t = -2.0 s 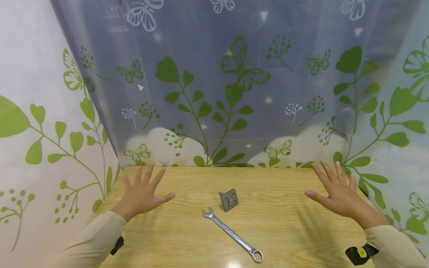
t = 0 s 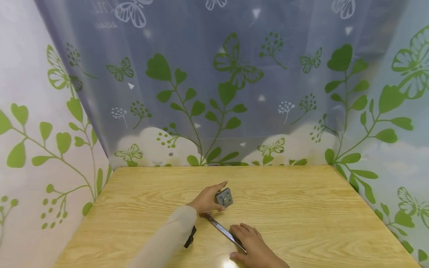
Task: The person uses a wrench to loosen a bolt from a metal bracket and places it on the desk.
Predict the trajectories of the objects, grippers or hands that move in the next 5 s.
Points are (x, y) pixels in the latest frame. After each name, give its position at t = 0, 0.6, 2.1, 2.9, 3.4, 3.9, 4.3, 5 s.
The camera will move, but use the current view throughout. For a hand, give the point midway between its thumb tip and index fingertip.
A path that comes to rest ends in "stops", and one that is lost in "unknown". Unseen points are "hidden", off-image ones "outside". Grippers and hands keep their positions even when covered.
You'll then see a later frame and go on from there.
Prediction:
silver combination wrench: (225, 232) (225, 231) (238, 227) (244, 212) (242, 210) (240, 210) (239, 210) (230, 211)
square metal bracket with bolt: (225, 198) (225, 198) (207, 182) (200, 186) (197, 189) (198, 192) (201, 193) (204, 196)
left hand: (226, 191) (226, 192) (205, 177) (203, 183) (200, 187) (200, 188) (202, 191) (205, 192)
right hand: (229, 234) (230, 233) (246, 233) (248, 222) (248, 220) (246, 221) (245, 219) (238, 219)

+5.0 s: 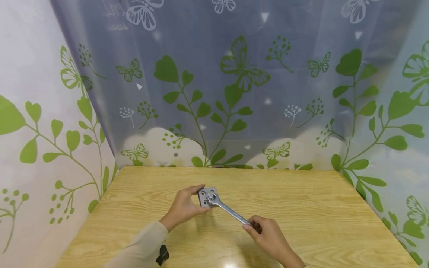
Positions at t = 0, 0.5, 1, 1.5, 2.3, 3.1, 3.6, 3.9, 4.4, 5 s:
silver combination wrench: (234, 214) (234, 215) (234, 217) (234, 217) (237, 213) (240, 210) (240, 203) (240, 203) (250, 199) (239, 208)
square metal bracket with bolt: (208, 197) (208, 200) (208, 202) (209, 205) (211, 199) (213, 208) (219, 218) (221, 222) (214, 209) (206, 197)
left hand: (209, 193) (211, 198) (211, 200) (212, 201) (216, 196) (217, 206) (223, 215) (225, 219) (217, 207) (212, 195)
right hand: (242, 222) (242, 223) (242, 221) (242, 219) (244, 216) (248, 208) (246, 194) (246, 194) (257, 194) (247, 210)

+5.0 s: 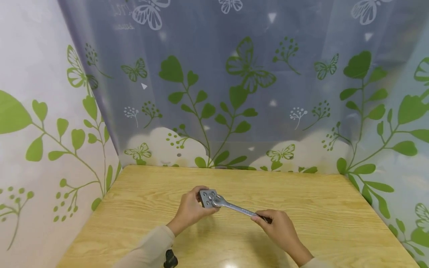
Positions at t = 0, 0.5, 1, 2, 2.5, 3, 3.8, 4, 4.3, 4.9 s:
silver combination wrench: (242, 210) (235, 215) (234, 218) (242, 210) (242, 207) (245, 207) (244, 213) (240, 216) (237, 219) (234, 222)
square metal bracket with bolt: (209, 199) (209, 199) (211, 201) (215, 212) (222, 227) (223, 227) (212, 204) stops
left hand: (215, 196) (214, 196) (216, 198) (219, 209) (226, 223) (226, 223) (216, 201) stops
right hand: (251, 213) (242, 221) (241, 224) (248, 206) (248, 197) (251, 197) (253, 215) (248, 221) (244, 225) (240, 227)

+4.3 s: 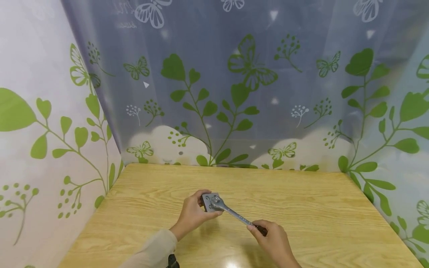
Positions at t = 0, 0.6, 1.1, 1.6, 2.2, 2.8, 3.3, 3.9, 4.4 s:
silver combination wrench: (239, 217) (236, 219) (241, 220) (244, 212) (244, 208) (252, 203) (249, 207) (240, 219) (238, 222)
square metal bracket with bolt: (212, 203) (213, 203) (216, 206) (219, 216) (226, 230) (220, 220) (215, 208) stops
left hand: (217, 198) (218, 198) (221, 203) (224, 213) (230, 226) (224, 217) (219, 203) stops
right hand: (246, 223) (242, 225) (248, 222) (250, 206) (247, 197) (259, 197) (257, 208) (249, 222) (245, 226)

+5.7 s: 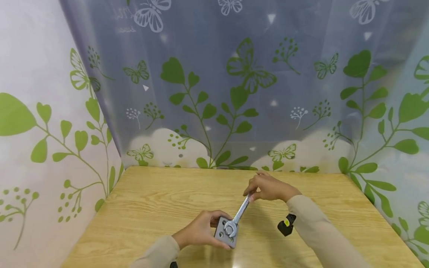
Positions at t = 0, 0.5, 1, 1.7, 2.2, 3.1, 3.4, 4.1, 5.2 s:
silver combination wrench: (242, 208) (247, 209) (254, 209) (242, 219) (237, 224) (242, 224) (244, 220) (240, 213) (243, 218)
square metal bracket with bolt: (226, 232) (227, 233) (219, 219) (212, 210) (212, 210) (216, 214) (220, 221) (226, 239) (215, 211)
left hand: (230, 228) (231, 229) (222, 216) (216, 205) (217, 206) (221, 211) (224, 217) (229, 235) (220, 207)
right hand: (245, 195) (251, 198) (263, 203) (249, 221) (243, 227) (248, 224) (249, 216) (242, 203) (251, 219)

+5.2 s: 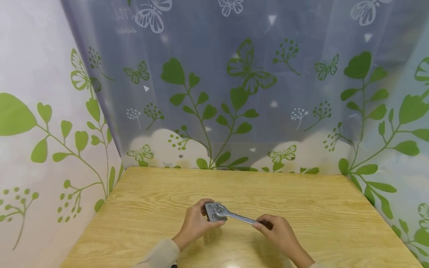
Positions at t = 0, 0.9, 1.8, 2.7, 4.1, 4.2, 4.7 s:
silver combination wrench: (243, 219) (237, 224) (245, 209) (247, 210) (238, 223) stops
square metal bracket with bolt: (215, 211) (214, 211) (224, 225) (226, 236) (215, 211) stops
left hand: (220, 208) (219, 206) (229, 222) (230, 232) (220, 207) stops
right hand: (251, 220) (243, 227) (248, 202) (251, 199) (244, 227) stops

